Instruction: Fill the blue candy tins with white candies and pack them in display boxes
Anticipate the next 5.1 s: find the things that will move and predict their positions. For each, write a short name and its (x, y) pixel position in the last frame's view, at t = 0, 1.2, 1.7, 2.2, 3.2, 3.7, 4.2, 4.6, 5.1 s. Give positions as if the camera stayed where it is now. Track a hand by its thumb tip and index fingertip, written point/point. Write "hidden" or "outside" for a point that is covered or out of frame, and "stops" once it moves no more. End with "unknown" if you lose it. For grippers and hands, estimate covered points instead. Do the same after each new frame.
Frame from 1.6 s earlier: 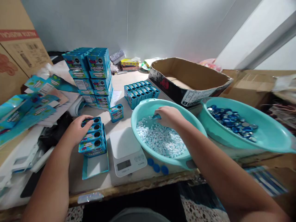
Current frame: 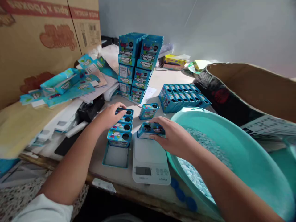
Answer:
blue candy tin: (150, 130) (148, 131) (148, 131) (148, 131) (148, 131) (148, 129) (145, 132) (143, 129) (131, 145)
left hand: (125, 111)/(125, 109) (123, 102)/(116, 94) (119, 100)/(115, 96) (111, 100)/(111, 92) (111, 102)/(114, 96) (118, 105)/(119, 106) stops
right hand: (151, 133)/(147, 124) (134, 153)/(128, 141) (129, 148)/(125, 145) (151, 147)/(148, 151) (170, 113)/(166, 113) (152, 127)/(148, 105) (156, 135)/(140, 129) (144, 127)/(145, 119) (131, 139)/(127, 119)

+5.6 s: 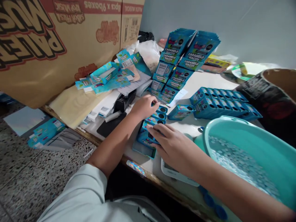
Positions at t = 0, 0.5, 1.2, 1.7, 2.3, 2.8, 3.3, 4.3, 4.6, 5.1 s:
blue candy tin: (149, 133) (153, 143) stops
blue candy tin: (181, 112) (181, 113) (181, 140) (176, 137) (181, 139) (181, 139) (181, 139) (182, 136) (252, 141) (247, 147)
left hand: (159, 102)/(157, 105) (157, 102)/(157, 105) (165, 124)/(166, 110) (159, 149)/(160, 138) (159, 88)/(163, 99) (168, 104)/(163, 104) (166, 107)/(163, 108) (187, 143)/(182, 134) (250, 140)/(265, 136) (240, 140)/(259, 146)
right hand: (154, 139)/(145, 132) (187, 113)/(175, 104) (190, 140)/(182, 129) (175, 142)/(179, 135) (221, 140)/(216, 140) (205, 151)/(199, 144) unknown

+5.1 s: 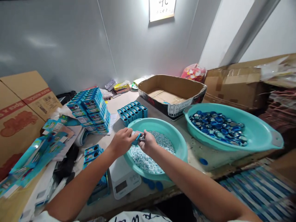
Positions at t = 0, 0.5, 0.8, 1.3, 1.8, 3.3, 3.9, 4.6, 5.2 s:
blue candy tin: (136, 138) (115, 144) (108, 150) (115, 156) stops
left hand: (129, 139)/(138, 135) (118, 144)/(113, 139) (108, 153)/(101, 150) (110, 155)/(103, 145) (85, 158)/(85, 157) (91, 157)/(88, 151) stops
right hand: (143, 129)/(137, 130) (144, 127)/(143, 119) (138, 133)/(137, 130) (140, 154)/(140, 147) (145, 159)/(142, 156) (144, 160)/(146, 159) (143, 157)/(143, 159) (142, 151)/(141, 153) (140, 148)/(139, 151)

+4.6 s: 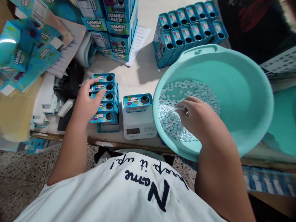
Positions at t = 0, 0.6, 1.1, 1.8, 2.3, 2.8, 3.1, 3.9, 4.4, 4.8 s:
blue candy tin: (137, 102) (137, 102) (137, 102) (137, 102) (137, 102) (135, 69) (171, 82) (137, 96) (130, 100) (135, 101)
left hand: (104, 91)/(99, 81) (104, 90)/(99, 81) (104, 90)/(99, 81) (104, 91)/(99, 81) (122, 107)/(119, 85) (144, 89)/(141, 64) (167, 94)/(181, 83) (136, 102)/(131, 88) (129, 104)/(129, 87) (138, 108)/(133, 84)
right hand: (178, 109)/(173, 110) (179, 104)/(172, 106) (178, 104)/(170, 106) (176, 106)/(169, 106) (179, 95)/(168, 92) (208, 68)/(186, 78) (195, 78)/(185, 83) (205, 68)/(193, 64) (182, 81)/(175, 82) (161, 109)/(160, 103)

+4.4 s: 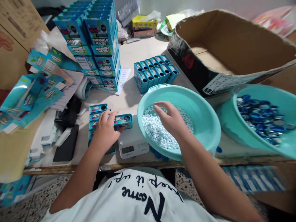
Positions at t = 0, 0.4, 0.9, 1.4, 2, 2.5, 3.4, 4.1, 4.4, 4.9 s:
blue candy tin: (122, 121) (126, 122) (124, 121) (124, 121) (126, 123) (137, 110) (126, 119) stops
left hand: (121, 125)/(120, 112) (129, 127)/(122, 110) (124, 122)/(120, 106) (124, 121)/(120, 107) (126, 126)/(125, 112) (131, 114)/(142, 109) (135, 123)/(129, 107) (132, 118)/(130, 111) stops
right hand: (155, 105)/(153, 105) (148, 126)/(147, 121) (150, 127)/(148, 122) (150, 127)/(148, 122) (150, 127)/(148, 122) (150, 128)/(148, 122) (149, 128)/(148, 123) (149, 128)/(148, 123) (149, 128)/(148, 123) (153, 125)/(150, 125)

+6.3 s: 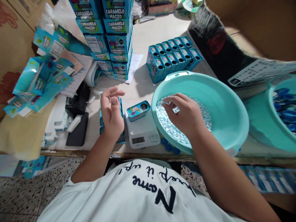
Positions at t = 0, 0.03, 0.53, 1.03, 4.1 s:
blue candy tin: (138, 110) (138, 110) (141, 109) (128, 137) hidden
left hand: (113, 97)/(117, 88) (113, 97)/(117, 88) (145, 112)/(143, 96) (122, 139)/(134, 133) (135, 101)/(134, 95)
right hand: (166, 103)/(160, 103) (166, 103)/(160, 103) (166, 105)/(163, 101) (169, 101)/(163, 101) (210, 88)/(207, 85)

